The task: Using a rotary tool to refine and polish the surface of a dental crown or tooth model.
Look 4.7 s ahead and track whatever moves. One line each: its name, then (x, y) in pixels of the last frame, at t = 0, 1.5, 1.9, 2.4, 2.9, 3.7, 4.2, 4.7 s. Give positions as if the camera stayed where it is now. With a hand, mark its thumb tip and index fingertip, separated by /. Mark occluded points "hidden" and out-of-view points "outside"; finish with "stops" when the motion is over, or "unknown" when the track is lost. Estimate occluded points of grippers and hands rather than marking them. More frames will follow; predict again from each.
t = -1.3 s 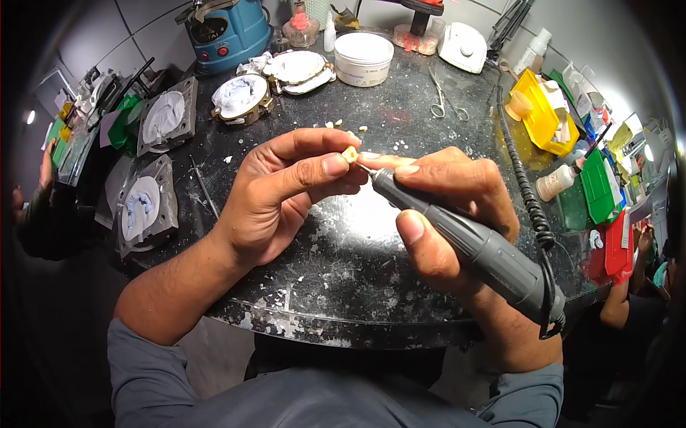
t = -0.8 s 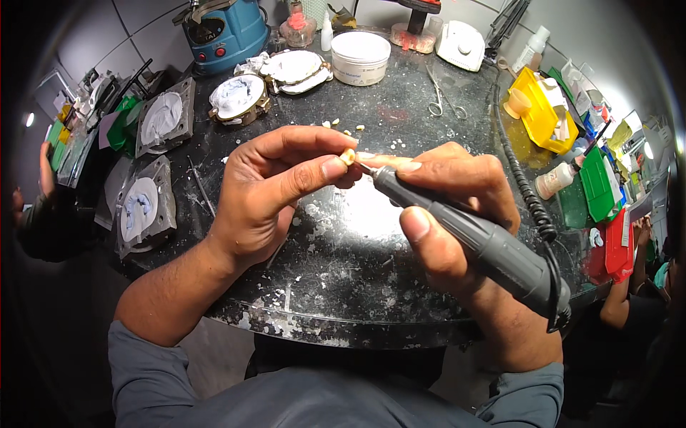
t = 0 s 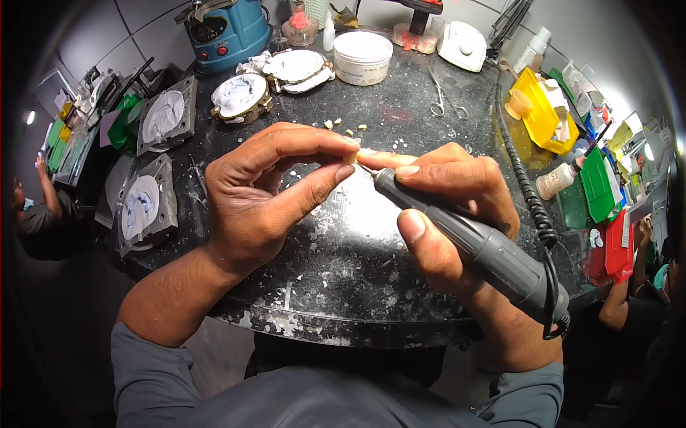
gray rotary tool: (474, 240) (456, 270) (521, 177) (502, 139) (507, 172) (471, 219) (464, 219) (460, 220)
ivory dental crown: (350, 158) (333, 163) (320, 158) (311, 154) (311, 154) hidden hidden hidden
ivory dental crown: (329, 124) (329, 124) (329, 124) hidden hidden (367, 150) (370, 150) (361, 150)
left hand: (336, 174)/(343, 145) (304, 160)/(343, 146) (324, 144)/(323, 137) (323, 118)/(321, 108) (340, 114)/(346, 92) (345, 149)/(360, 131) (348, 149)/(362, 139) (344, 147)/(357, 134)
right hand: (404, 212)/(410, 175) (386, 257)/(411, 200) (468, 133)/(474, 105) (459, 102)/(464, 95) (454, 123)/(462, 99) (418, 194)/(436, 147) (402, 187)/(419, 143) (400, 192)/(413, 146)

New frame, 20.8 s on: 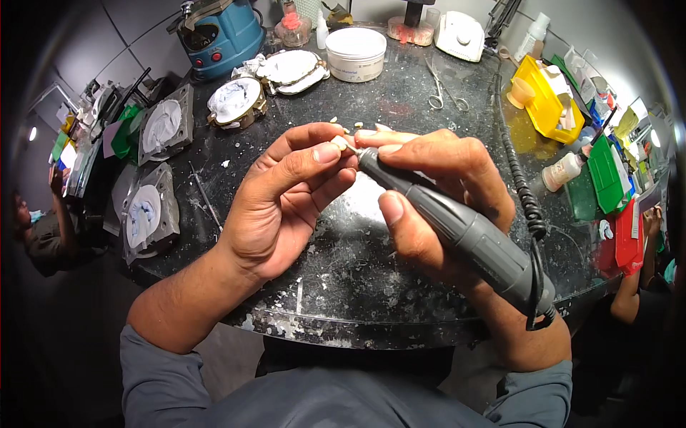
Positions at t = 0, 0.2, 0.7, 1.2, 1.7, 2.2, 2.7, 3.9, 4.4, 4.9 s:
left hand: (318, 148)/(332, 128) (319, 149)/(333, 128) (317, 147)/(331, 126) (314, 146)/(329, 126) (311, 145)/(329, 125) (313, 145)/(330, 125) (315, 145)/(329, 126) (307, 140)/(334, 124) (306, 135)/(337, 117) (304, 133)/(342, 122)

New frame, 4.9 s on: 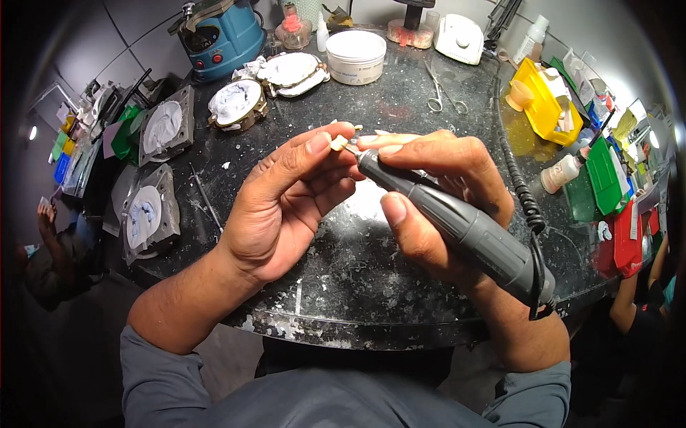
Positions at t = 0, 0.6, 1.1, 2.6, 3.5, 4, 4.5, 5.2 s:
gray rotary tool: (457, 219) (457, 219) (457, 221) (472, 212) (471, 216) stops
left hand: (304, 136)/(342, 125) (304, 136)/(342, 127) (304, 135)/(341, 126) (317, 145)/(340, 124) stops
right hand: (393, 199)/(398, 152) (387, 201)/(396, 152) (391, 199)/(396, 152) (404, 190)/(410, 146) (403, 193)/(409, 150) (405, 192)/(411, 152) (397, 192)/(403, 150) (398, 194)/(407, 152)

